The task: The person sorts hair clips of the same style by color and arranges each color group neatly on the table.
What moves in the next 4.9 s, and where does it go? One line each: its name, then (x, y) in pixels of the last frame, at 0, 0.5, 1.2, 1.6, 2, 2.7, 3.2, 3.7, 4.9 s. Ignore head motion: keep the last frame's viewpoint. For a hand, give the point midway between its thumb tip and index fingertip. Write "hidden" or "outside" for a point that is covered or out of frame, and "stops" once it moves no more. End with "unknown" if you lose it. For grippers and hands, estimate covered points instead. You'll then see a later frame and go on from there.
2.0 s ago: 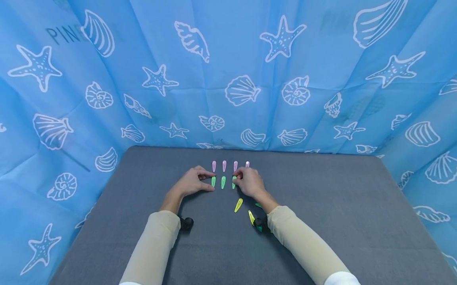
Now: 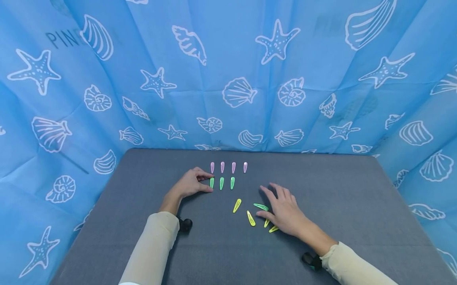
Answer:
green hair clip: (261, 207) (259, 208) (262, 206) (259, 201) (250, 191) (244, 184) stops
right hand: (263, 201) (267, 210) (268, 203) (262, 195) (252, 187) (247, 178) (246, 180) (248, 185) (252, 185)

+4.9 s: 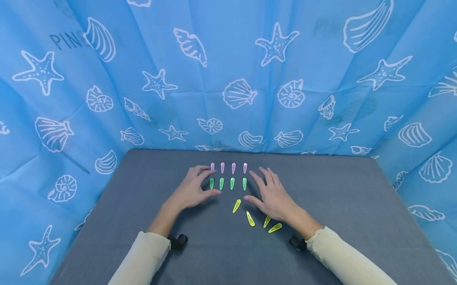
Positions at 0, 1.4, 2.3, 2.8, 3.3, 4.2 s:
yellow hair clip: (236, 206) (237, 205) (227, 204) (209, 202) stops
yellow hair clip: (251, 219) (250, 218) (252, 217) (254, 217) (247, 214) (235, 209)
left hand: (222, 183) (244, 206) (235, 205) (217, 202) stops
right hand: (252, 185) (252, 215) (253, 219) (257, 221) (259, 224) (238, 206)

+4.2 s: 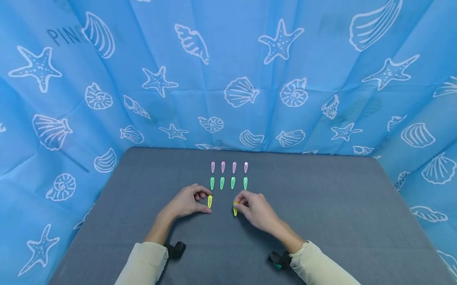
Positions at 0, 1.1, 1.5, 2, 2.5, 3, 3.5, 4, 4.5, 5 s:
yellow hair clip: (236, 209) (219, 203) stops
yellow hair clip: hidden (269, 219) (269, 219) (269, 219) (269, 219) (269, 219) (269, 219) (269, 217) (268, 215) (252, 206)
right hand: (239, 206) (224, 198) (225, 192) (228, 199) (250, 209) (268, 212) (269, 219) (272, 223) (269, 211) (256, 203)

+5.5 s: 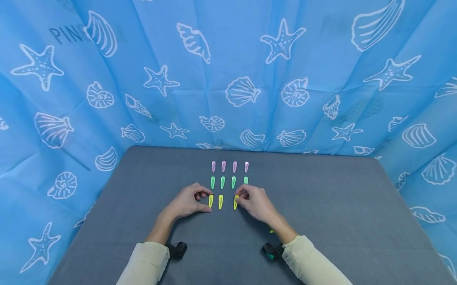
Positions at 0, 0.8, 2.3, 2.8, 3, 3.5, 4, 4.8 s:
yellow hair clip: (272, 231) (272, 231) (272, 231) (272, 231) (272, 231) (277, 232) (272, 230) (258, 213)
right hand: (240, 199) (235, 197) (251, 211) (272, 218) (275, 220) (281, 231) (278, 229) (263, 207)

